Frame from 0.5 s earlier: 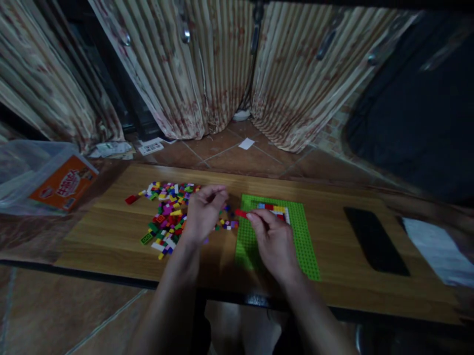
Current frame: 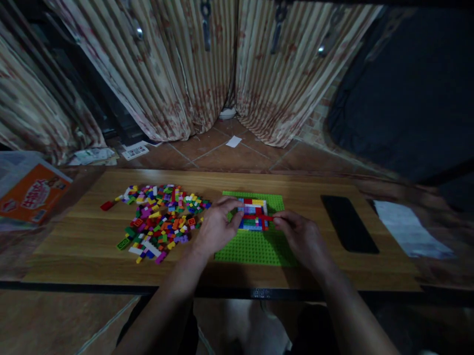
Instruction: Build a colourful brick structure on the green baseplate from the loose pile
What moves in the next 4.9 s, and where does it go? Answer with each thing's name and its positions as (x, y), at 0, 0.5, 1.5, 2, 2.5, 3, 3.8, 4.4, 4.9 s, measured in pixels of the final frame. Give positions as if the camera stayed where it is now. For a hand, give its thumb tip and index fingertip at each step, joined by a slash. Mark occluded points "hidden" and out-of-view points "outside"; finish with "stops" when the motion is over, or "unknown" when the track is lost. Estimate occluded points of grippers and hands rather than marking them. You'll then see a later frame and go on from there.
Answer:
long red brick: (267, 218) (259, 220) (260, 221) (256, 221) stops
left hand: (242, 213)/(247, 208) (251, 221)/(256, 221) (252, 220)/(256, 222) (245, 214)/(250, 213) (217, 194)/(222, 199) (154, 179)/(170, 189) (180, 179)/(188, 190) (226, 207)/(228, 209) (239, 220)/(240, 204)
right hand: (276, 219)/(272, 221) (267, 220)/(264, 222) (265, 218)/(267, 221) (278, 201)/(280, 212) (225, 222)/(223, 223) (185, 245)/(181, 237) (201, 237)/(193, 237) (243, 224)/(237, 211) (251, 221)/(245, 208)

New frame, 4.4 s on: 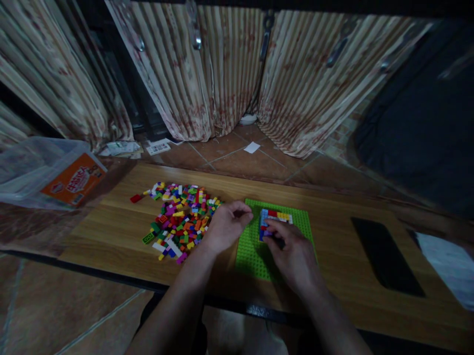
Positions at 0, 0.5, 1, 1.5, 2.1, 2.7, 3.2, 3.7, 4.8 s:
orange brick: hidden hidden hidden hidden hidden hidden (213, 227) (214, 229) (280, 224)
left hand: (252, 216)/(253, 218) (262, 230)/(265, 214) (263, 228)/(264, 214) (266, 233)/(264, 212) (259, 223)/(256, 203) (177, 183)/(177, 178) (180, 184)/(178, 179) (193, 186)/(192, 182) (234, 200)/(233, 197)
right hand: (268, 236)/(262, 222) (277, 234)/(271, 219) (277, 229)/(291, 212) (275, 229)/(289, 214) (283, 226)/(293, 214) (237, 233)/(232, 226) (213, 232)/(211, 223) (217, 233)/(207, 226) (283, 225)/(277, 221)

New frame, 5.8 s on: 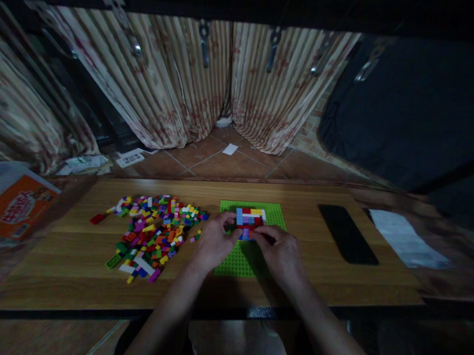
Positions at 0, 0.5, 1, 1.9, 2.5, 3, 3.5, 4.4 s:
left hand: (239, 230)/(241, 219) (239, 232)/(240, 220) (247, 232)/(239, 214) (248, 232)/(243, 219) (249, 233)/(242, 220) (198, 207)/(200, 201) (198, 208)/(202, 204) (222, 225)/(222, 224)
right hand: (255, 232)/(252, 233) (256, 238)/(251, 234) (255, 239)/(250, 233) (259, 234)/(255, 237) (257, 232)/(255, 234) (219, 239)/(216, 240) (213, 241)/(210, 236) (220, 224)/(222, 223)

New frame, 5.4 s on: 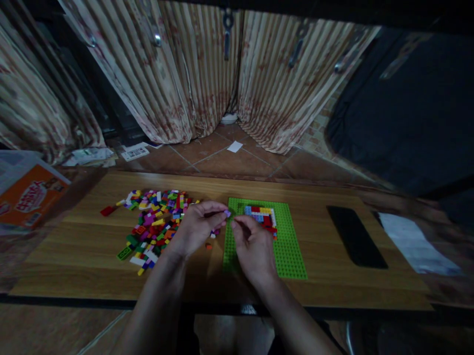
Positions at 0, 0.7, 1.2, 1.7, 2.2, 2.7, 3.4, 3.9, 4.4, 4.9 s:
magenta brick: (163, 271) (163, 271) (163, 271) (173, 261) (181, 252) (184, 251) (269, 215) (271, 223) (263, 219) (255, 221)
long white brick: (151, 256) (151, 256) (151, 256) (151, 262) (162, 249) stops
left hand: (233, 215)/(230, 212) (230, 218)/(235, 216) (119, 192)/(122, 191) (83, 202)/(86, 201) (83, 202)/(89, 200) (104, 195)/(103, 197) (227, 208)/(229, 207) (241, 218)/(244, 216) (244, 218)/(248, 216) (244, 218)/(249, 216)
right hand: (234, 224)/(231, 220) (236, 224)/(234, 222) (202, 240)/(197, 238) (152, 272)/(150, 258) (183, 255)/(184, 247) (186, 251)/(183, 253) (274, 216)/(269, 216) (277, 224)/(271, 222) (270, 219)/(264, 219) (261, 221)/(256, 221)

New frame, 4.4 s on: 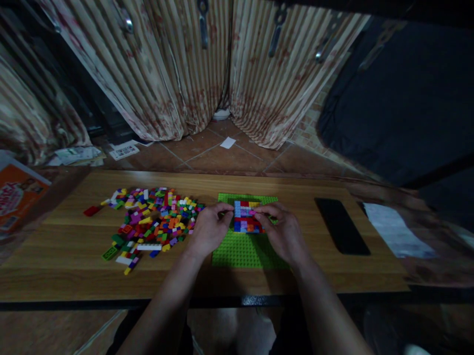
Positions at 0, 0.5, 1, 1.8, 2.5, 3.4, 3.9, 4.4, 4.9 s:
small orange brick: (196, 245) (196, 245) (196, 245) (196, 245) (196, 245) (196, 245) (196, 245) (192, 245) (249, 213)
magenta brick: (251, 213) (243, 215) (242, 217) (244, 217) (245, 219) stops
left hand: (232, 213)/(237, 211) (233, 213)/(238, 211) (233, 214)/(238, 211) (235, 213)/(240, 208) (240, 213)/(237, 206) (228, 202)/(229, 196) (160, 191)/(160, 188) (170, 194)/(171, 191) (189, 197)/(191, 194)
right hand: (258, 213)/(252, 213) (249, 215)/(244, 215) (248, 215)/(242, 216) (255, 214)/(252, 216) (254, 215)/(251, 214) (259, 202)/(259, 203) (206, 234)/(199, 235) (195, 245)/(190, 250) (251, 215)/(247, 214)

